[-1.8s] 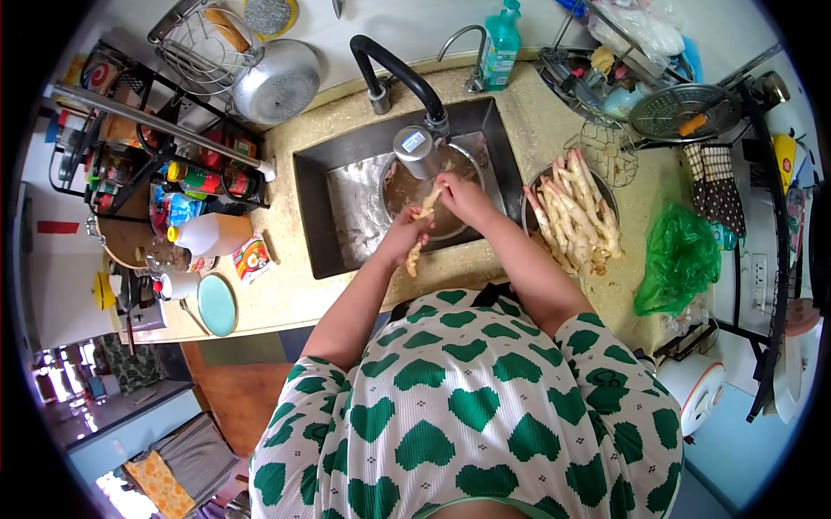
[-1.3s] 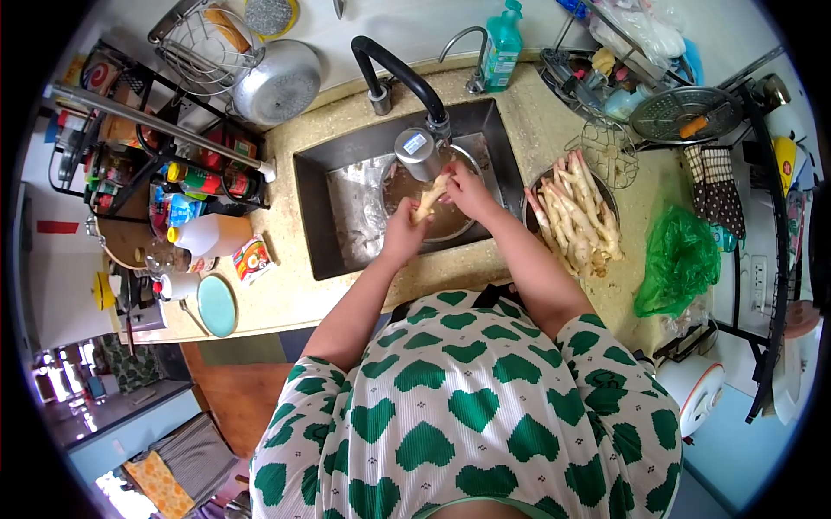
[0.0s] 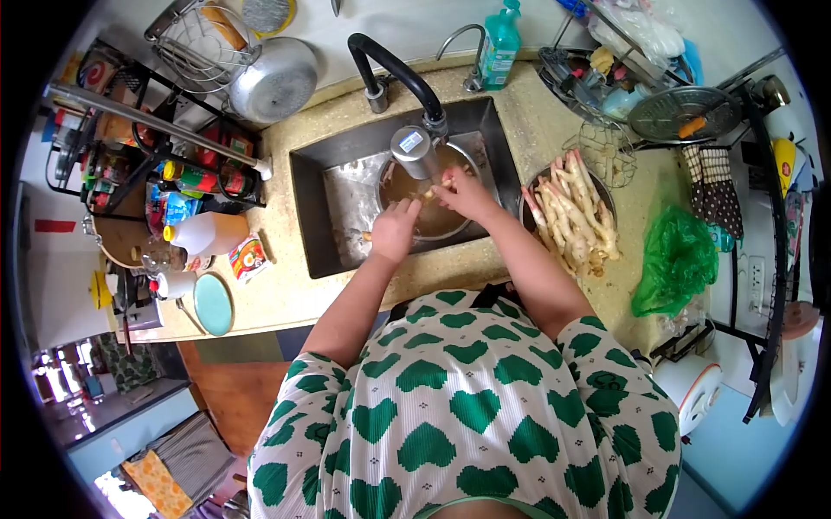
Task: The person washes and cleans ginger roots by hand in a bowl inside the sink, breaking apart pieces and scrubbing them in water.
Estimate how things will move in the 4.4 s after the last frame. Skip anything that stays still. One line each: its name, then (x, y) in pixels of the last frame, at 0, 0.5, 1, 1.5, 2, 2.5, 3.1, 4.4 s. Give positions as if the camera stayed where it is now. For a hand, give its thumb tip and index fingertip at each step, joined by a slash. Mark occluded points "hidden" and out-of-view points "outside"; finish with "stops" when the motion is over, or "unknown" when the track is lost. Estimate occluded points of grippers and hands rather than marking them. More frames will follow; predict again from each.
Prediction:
long pale ginger root: (413, 208) (419, 207) (424, 195) (426, 197) (423, 196) (425, 206) (419, 200) (431, 197)
left hand: (418, 215)/(418, 203) (421, 214)/(424, 193) (432, 210)/(426, 181) (427, 216)/(427, 183) (425, 217)/(425, 183) (428, 216)/(417, 210) (421, 211)/(409, 206) (430, 211)/(428, 201)

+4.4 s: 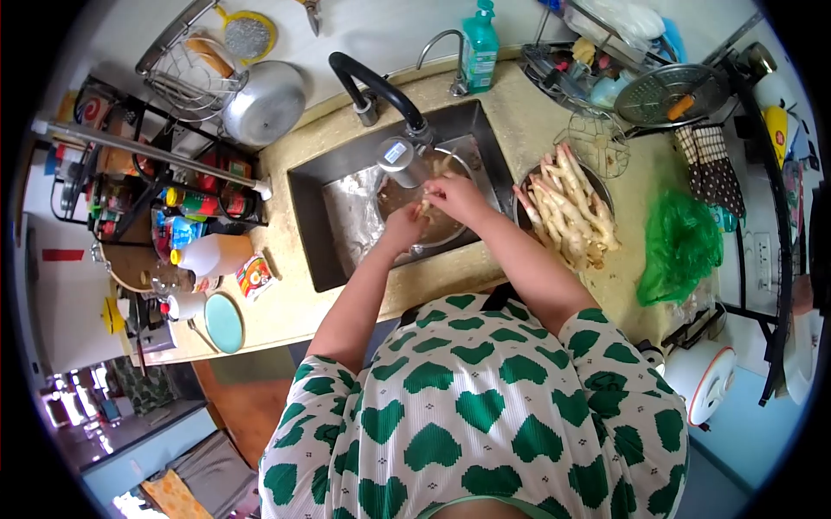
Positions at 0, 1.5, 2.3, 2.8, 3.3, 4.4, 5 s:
left hand: (425, 218)/(423, 208) (413, 206)/(406, 194) (423, 213)/(419, 200) (419, 223)/(418, 205) (420, 216)/(407, 193) (428, 224)/(419, 197) (436, 216)/(425, 190)

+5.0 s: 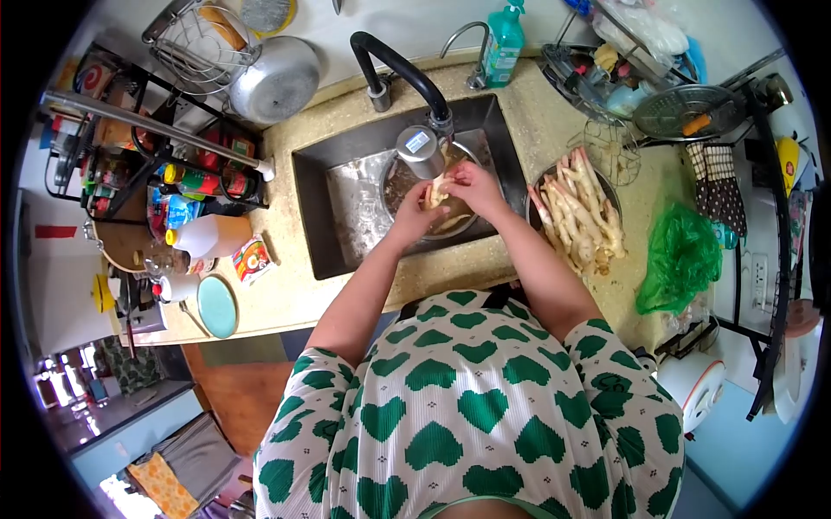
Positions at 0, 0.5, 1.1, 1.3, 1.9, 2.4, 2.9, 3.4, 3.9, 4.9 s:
long pale ginger root: (438, 189) (444, 184) (459, 164) (467, 160) (466, 175) (413, 191) (414, 205) (405, 214) (387, 210) (415, 191)
left hand: (448, 209)/(438, 182) (449, 211)/(445, 180) (441, 190)/(440, 190) (449, 183)/(447, 188) (420, 185)/(427, 182) (413, 186)/(407, 184) (415, 195)/(409, 195) (409, 208)/(403, 208) (400, 203)/(403, 204) (428, 181)/(433, 186)
right hand: (446, 183)/(449, 178) (448, 184)/(448, 174) (450, 183)/(451, 179) (458, 182)/(462, 177) (472, 172)/(473, 167) (467, 169)/(452, 179) (440, 181)/(447, 172) (428, 181)/(427, 180) (442, 184)/(434, 186) (452, 184)/(450, 180)

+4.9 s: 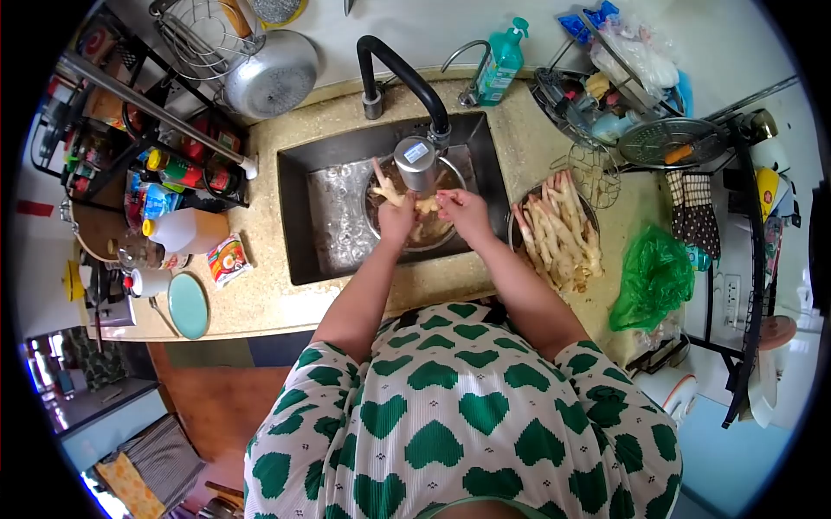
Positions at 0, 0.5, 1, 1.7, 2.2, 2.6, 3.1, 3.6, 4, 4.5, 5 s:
long pale ginger root: (401, 201) (414, 216) (404, 224) (418, 230) (410, 228) (405, 226) (410, 232) (409, 232) (412, 232) (403, 213) (404, 207)
left hand: (415, 193)/(419, 198) (430, 206)/(435, 208) (417, 211)/(415, 208) (423, 216)/(434, 225) (414, 211)/(424, 218) (414, 213)/(421, 216) (414, 216)/(422, 228) (412, 218)/(422, 224) (417, 220)/(426, 230) (417, 206)/(415, 207) (415, 196)/(416, 198)
right hand: (439, 197)/(437, 193) (438, 192)/(432, 191) (423, 194)/(419, 195) (438, 191)/(430, 191) (432, 192)/(425, 193) (428, 194)/(423, 199) (431, 199)/(423, 199) (433, 198)/(422, 198) (431, 196)/(423, 200) (425, 190)/(424, 190) (433, 195)/(432, 195)

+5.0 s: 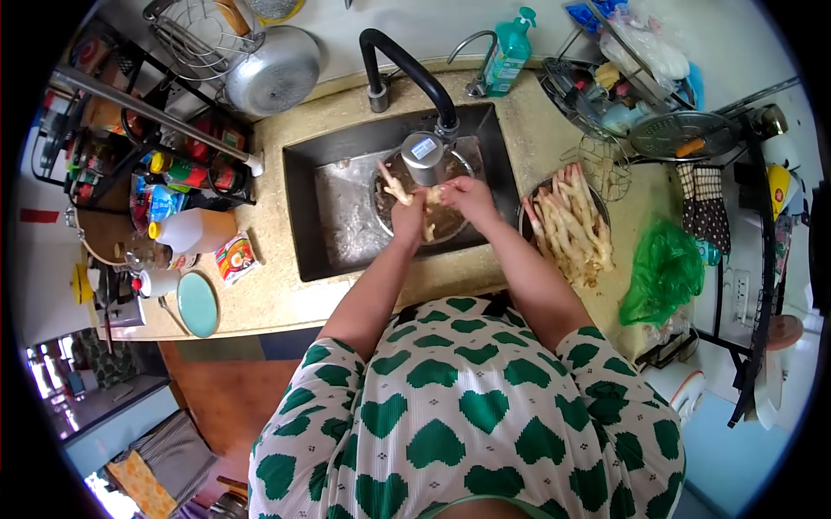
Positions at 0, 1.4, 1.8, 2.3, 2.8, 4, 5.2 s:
long pale ginger root: (413, 201) (420, 215) (413, 207) (409, 200) (408, 210) (495, 214) hidden
left hand: (423, 190)/(425, 192) (422, 198)/(435, 211) (430, 198)/(433, 200) (416, 186)/(422, 191) (422, 204)/(414, 201) (497, 208)/(510, 196) (390, 212)/(391, 203)
right hand: (442, 189)/(441, 189) (437, 180)/(428, 180) (434, 185)/(432, 173) (427, 193)/(432, 176) (434, 177)/(426, 180) (496, 243)/(511, 196) (442, 206)/(436, 193)

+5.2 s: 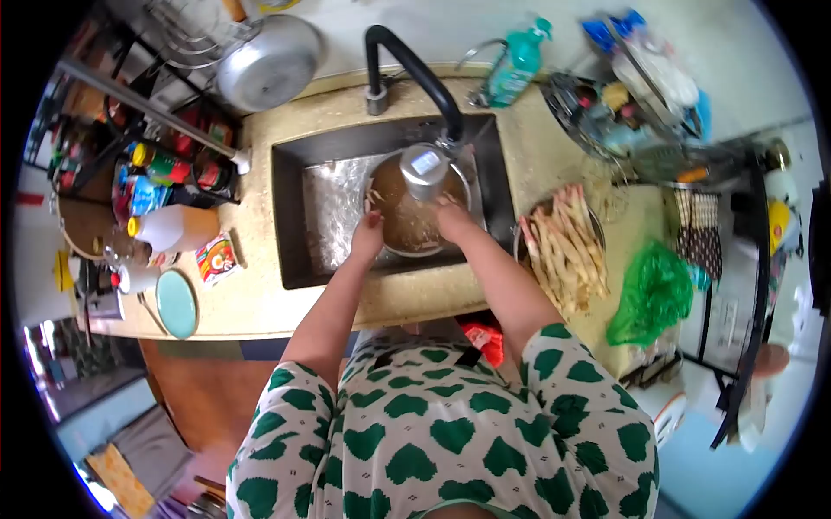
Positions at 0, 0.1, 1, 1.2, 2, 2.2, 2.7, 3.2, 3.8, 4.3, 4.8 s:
pale ginger root with pink tip: hidden hidden (426, 218) (426, 217) (424, 217) (423, 218) (415, 221) (421, 219) (409, 229) (412, 242) (412, 239)
left hand: (380, 221)/(381, 212) (374, 224)/(376, 216) (420, 235)/(412, 216) (419, 229)/(410, 233) (420, 232)/(417, 247) (423, 234)/(411, 242) (409, 235)/(398, 226) (419, 242)/(408, 237) (412, 244)/(395, 244) (417, 246)/(417, 265) (416, 254)/(406, 237)
right hand: (434, 217)/(429, 204) (421, 200)/(425, 184) (435, 215)/(433, 212) (440, 220)/(440, 204) (418, 200)/(414, 202) (423, 195)/(420, 201) (416, 201)/(418, 191) (437, 193)/(431, 189) (433, 192)/(425, 192) (432, 202)/(427, 203) (428, 215)/(427, 219)

